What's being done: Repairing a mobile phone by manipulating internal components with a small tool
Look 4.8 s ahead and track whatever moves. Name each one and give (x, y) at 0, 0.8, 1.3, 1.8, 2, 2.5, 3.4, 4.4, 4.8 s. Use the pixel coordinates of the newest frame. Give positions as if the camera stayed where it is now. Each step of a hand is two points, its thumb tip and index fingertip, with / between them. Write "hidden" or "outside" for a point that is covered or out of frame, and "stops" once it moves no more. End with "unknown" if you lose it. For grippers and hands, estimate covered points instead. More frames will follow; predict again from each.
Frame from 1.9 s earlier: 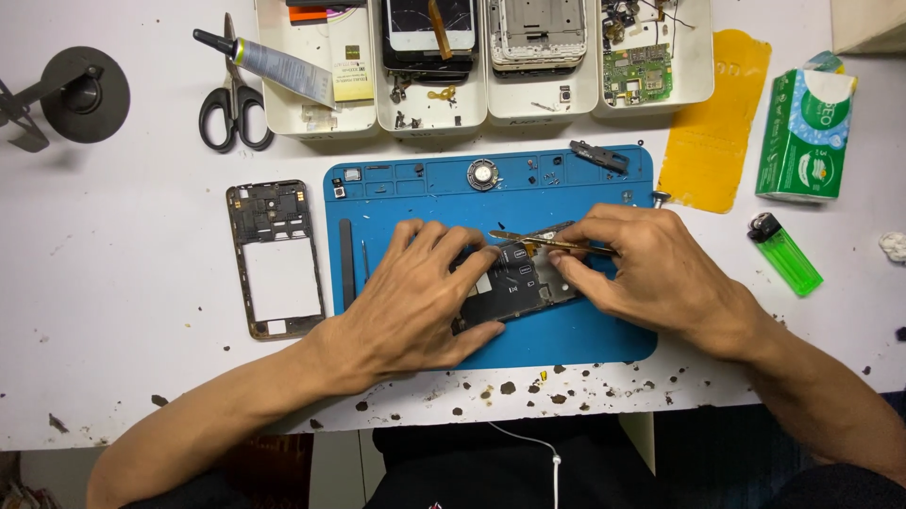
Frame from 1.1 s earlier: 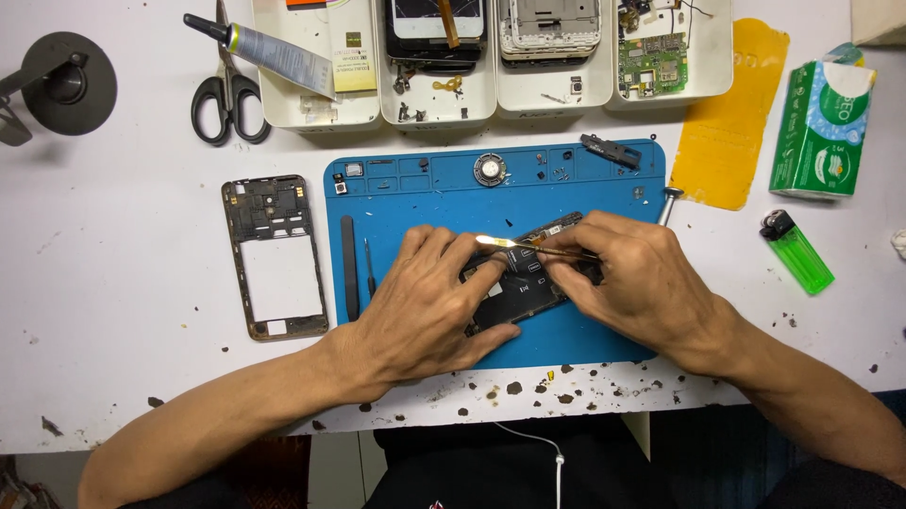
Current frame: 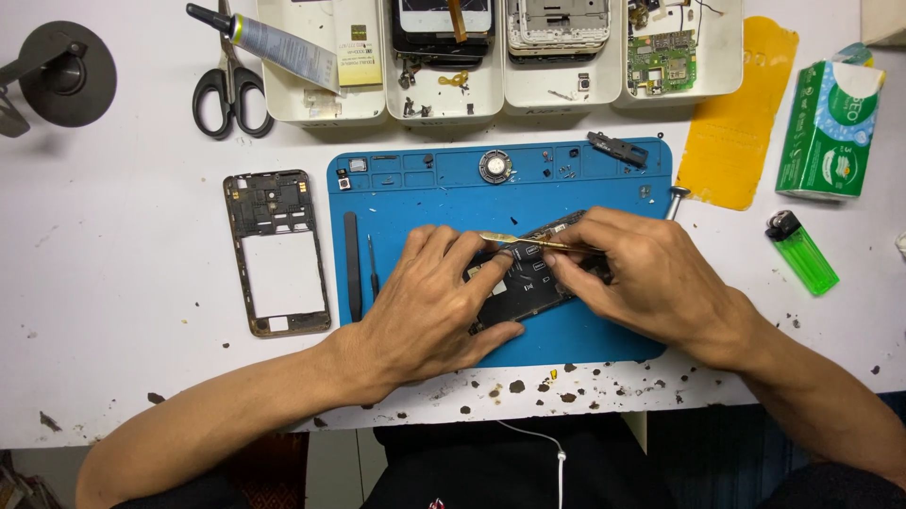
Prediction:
gold metal pry tool: (575, 249) (576, 247) (583, 241) (593, 238) (589, 240) (684, 164) (681, 168) (674, 177) (667, 182)
opened black smartphone: (527, 277) (526, 278) (528, 277) (531, 278) (532, 278) (546, 275) stops
left hand: (518, 323)/(509, 259) (515, 323)/(509, 256) (516, 322)/(510, 259) (518, 320)/(512, 255) (518, 321)/(512, 256) (541, 327)/(516, 246) (517, 249)/(559, 236) (514, 242)/(541, 242) (520, 244)/(546, 242)
right hand: (555, 256)/(553, 246) (557, 249)/(553, 239) (562, 244)/(555, 234) (564, 240)/(556, 234) (560, 241)/(552, 240) (658, 200)/(624, 201) (648, 183)/(647, 171) (643, 186)/(646, 176) (632, 196)/(639, 183)

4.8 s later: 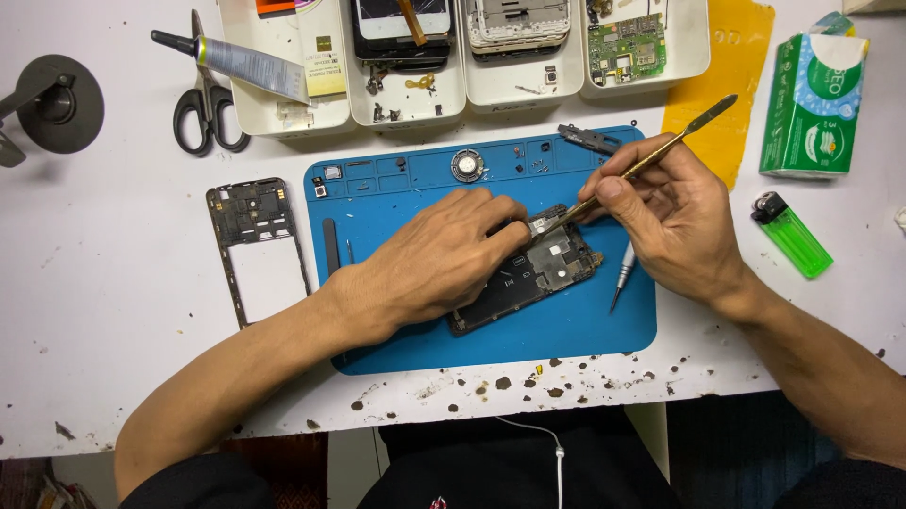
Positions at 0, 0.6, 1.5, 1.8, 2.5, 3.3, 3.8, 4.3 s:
left hand: (493, 241)/(519, 237) (502, 317)/(523, 239) (503, 321)/(495, 267) stops

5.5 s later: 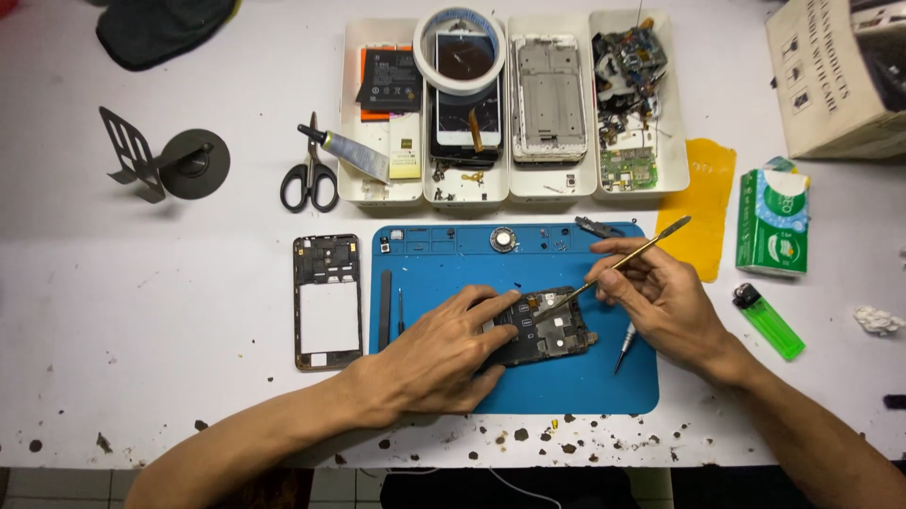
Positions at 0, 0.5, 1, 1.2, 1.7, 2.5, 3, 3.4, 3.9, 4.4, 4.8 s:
gold metal pry tool: (613, 267) (608, 270) (602, 279) (602, 285) (600, 282) (606, 289) (609, 286) (596, 281) (577, 301) (564, 312) (559, 308)
opened black smartphone: (524, 329) (524, 329) (518, 327) (517, 328) (521, 330) (548, 340) (549, 340) (549, 336) (529, 336) (513, 323) (511, 318)
silver precision screwdriver: (628, 336) (628, 336) (628, 336) (628, 336) (628, 336) (628, 336) (658, 330) (665, 314) (676, 284) stops
left hand: (494, 365)/(512, 328) (497, 368)/(508, 329) (496, 366)/(505, 328) (496, 370)/(506, 329) (509, 370)/(504, 324) (572, 305)/(550, 310) (573, 307)/(551, 307) (569, 300)/(555, 295) (530, 350)/(532, 297) (491, 349)/(511, 322) (498, 346)/(514, 319)
right hand: (602, 273)/(595, 247) (594, 282)/(586, 286) (584, 292)/(578, 305) (585, 294)/(577, 303) (581, 292)/(576, 302) (588, 337)/(593, 317) (628, 342)/(622, 331) (598, 315)/(606, 278) (604, 296)/(596, 296) (588, 314)/(577, 308) (580, 305)/(573, 306)

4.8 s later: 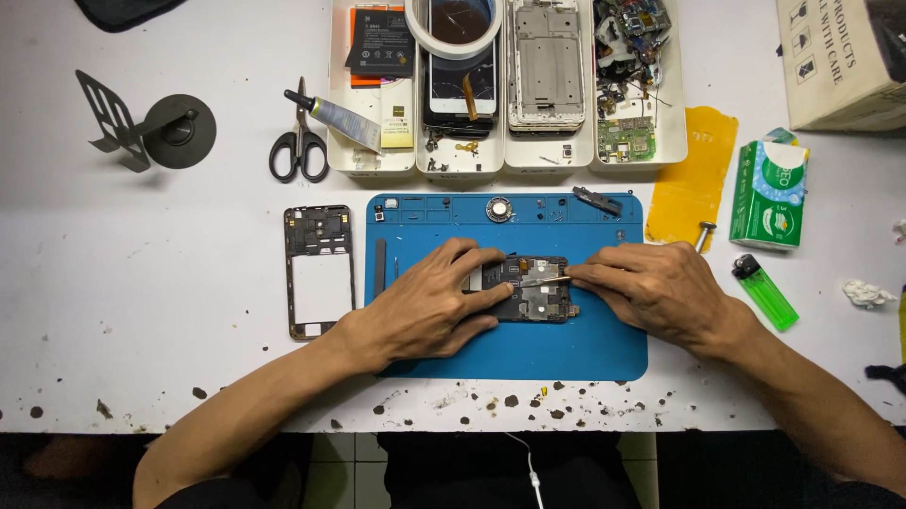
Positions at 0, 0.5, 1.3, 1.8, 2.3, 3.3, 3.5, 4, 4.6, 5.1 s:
right hand: (584, 275)/(577, 277) (582, 277)/(572, 279) (576, 283)/(563, 280) (568, 283)/(559, 281) (567, 283)/(560, 283) (571, 280)/(566, 279) (569, 282)/(566, 280) (549, 317)/(565, 278) stops

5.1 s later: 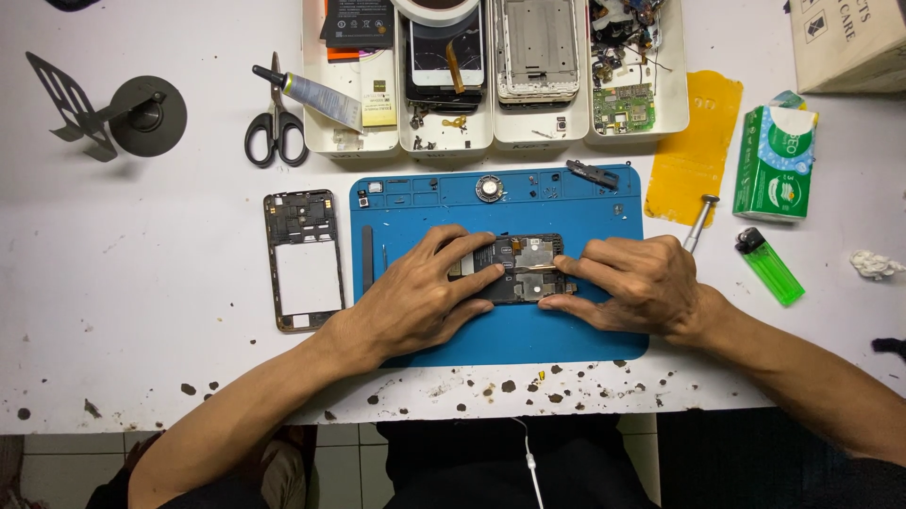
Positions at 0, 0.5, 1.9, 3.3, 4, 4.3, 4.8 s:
gold metal pry tool: (546, 266) (545, 264) (539, 266) (547, 263) (540, 266) (529, 270) (527, 271)
right hand: (548, 297)/(563, 265) (546, 296)/(558, 260) (549, 261)/(560, 259) (563, 259)/(568, 261) (554, 262)/(566, 260) (559, 269)/(546, 271) (568, 270)/(547, 272)

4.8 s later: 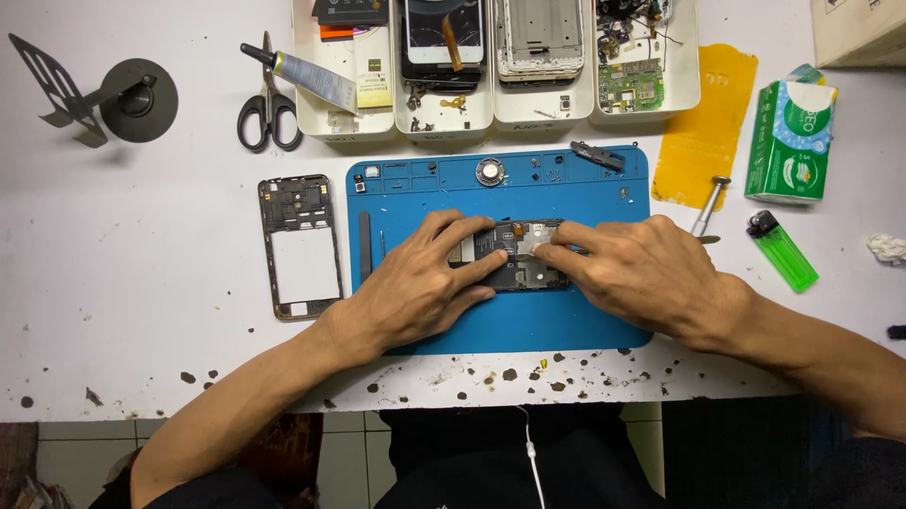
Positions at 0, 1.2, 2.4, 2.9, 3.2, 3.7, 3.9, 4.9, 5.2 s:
gold metal pry tool: (529, 256) (533, 257) (570, 243) (564, 247) (565, 247) (564, 246) (563, 247) stops
right hand: (571, 254)/(549, 257) (575, 257)/(554, 257) (581, 249)/(582, 236) (577, 251)/(580, 239) stops

